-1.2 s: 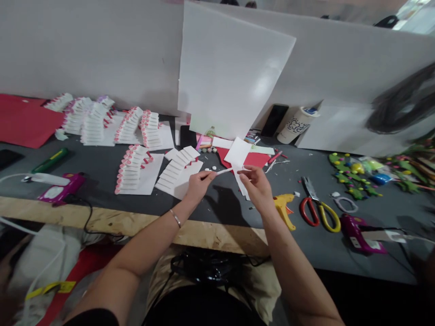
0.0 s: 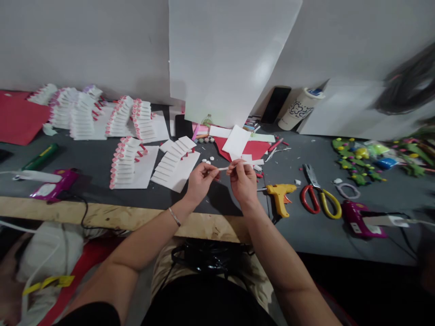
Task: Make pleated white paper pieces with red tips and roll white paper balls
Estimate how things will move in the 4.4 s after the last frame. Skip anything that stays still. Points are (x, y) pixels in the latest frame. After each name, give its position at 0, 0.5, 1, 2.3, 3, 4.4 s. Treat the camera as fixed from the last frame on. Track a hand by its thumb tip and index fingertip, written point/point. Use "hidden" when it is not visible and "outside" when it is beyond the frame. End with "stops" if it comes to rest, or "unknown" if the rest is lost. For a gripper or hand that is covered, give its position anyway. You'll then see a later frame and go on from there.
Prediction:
white paper strip: (224, 168) (223, 171) (226, 173) (215, 180) (215, 176) (215, 169)
left hand: (219, 169)/(215, 171) (220, 176)/(221, 176) (221, 182)/(221, 181) (218, 170)/(209, 172) (213, 166)/(210, 164) (217, 169)/(213, 166)
right hand: (238, 162)/(233, 166) (238, 162)/(232, 163) (239, 160)/(234, 161) (213, 180)/(217, 162) (218, 178)/(215, 182) (215, 172)/(211, 173)

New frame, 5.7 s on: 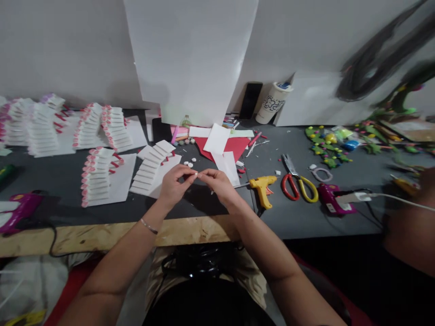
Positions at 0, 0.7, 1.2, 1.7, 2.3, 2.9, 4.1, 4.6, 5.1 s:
left hand: (197, 176)/(198, 176) (196, 179)/(197, 174) (194, 180)/(195, 179) (197, 181)/(196, 184) (196, 179)/(198, 174) (194, 179)/(196, 178) (196, 182)/(200, 179) (195, 178)/(199, 172) (196, 177)/(198, 175)

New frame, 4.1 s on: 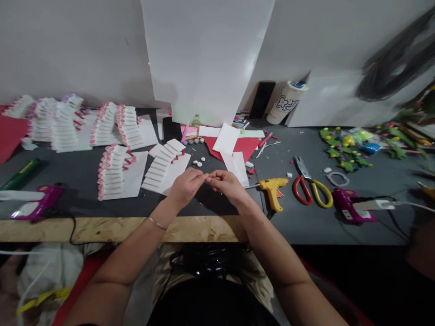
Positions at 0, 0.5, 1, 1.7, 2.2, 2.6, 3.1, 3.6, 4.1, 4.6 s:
left hand: (205, 180)/(209, 177) (205, 176)/(208, 171) (205, 175)/(208, 173) (203, 172)/(204, 172) (205, 174)/(207, 173) (207, 173)/(207, 170) (206, 181)/(208, 180) (208, 182)/(210, 176) (205, 178)/(205, 179) (204, 179)/(207, 177)

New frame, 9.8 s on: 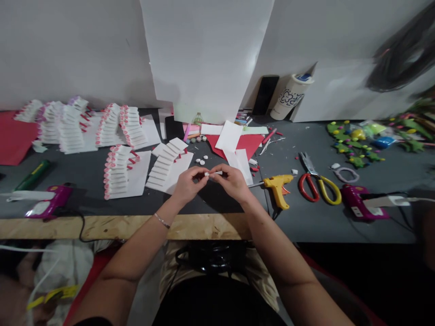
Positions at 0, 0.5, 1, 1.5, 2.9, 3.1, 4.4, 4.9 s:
white paper strip: (207, 175) (208, 174) (208, 174) (207, 175) (210, 182) (210, 182) (220, 201) (220, 206)
left hand: (207, 177)/(209, 174) (212, 179)/(212, 172) (209, 177)/(209, 171) (210, 177)/(208, 175) (212, 184)/(210, 184) (212, 184)/(211, 184) (225, 207)/(223, 201) (220, 212)/(222, 200)
right hand: (209, 175)/(209, 175) (210, 175)/(210, 176) (210, 176)/(212, 175) (210, 176)/(210, 176) (212, 182)/(210, 184) (213, 183)/(210, 185) (224, 202)/(225, 203) (224, 209)/(230, 208)

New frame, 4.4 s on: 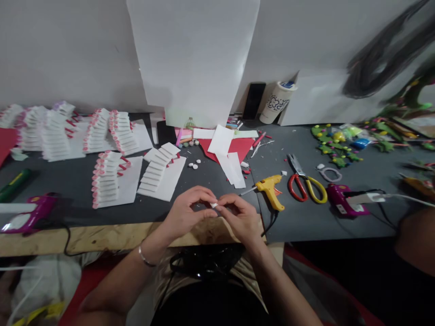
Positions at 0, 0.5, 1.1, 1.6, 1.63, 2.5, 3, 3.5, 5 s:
white paper strip: (213, 206) (213, 211) (217, 217) (206, 207) (206, 206) (209, 207) (212, 209) (213, 210) (208, 205)
yellow hot glue gun: (268, 187) (268, 187) (268, 187) (270, 183) (270, 183) (264, 232) (258, 237) (259, 238) (277, 195)
left hand: (218, 212)/(216, 206) (213, 217)/(215, 205) (214, 221)/(224, 217) (206, 210)/(206, 200) (205, 209)/(205, 199) (211, 209)/(206, 192) (216, 213)/(211, 195) (216, 214)/(211, 195) (209, 209)/(206, 193)
right hand: (217, 206)/(218, 208) (217, 214)/(224, 212) (222, 218)/(220, 225) (260, 197)/(264, 190) (262, 195)/(269, 187) (265, 247)/(245, 240) (260, 261)/(245, 251) (258, 265)/(246, 253) (263, 202)/(274, 204)

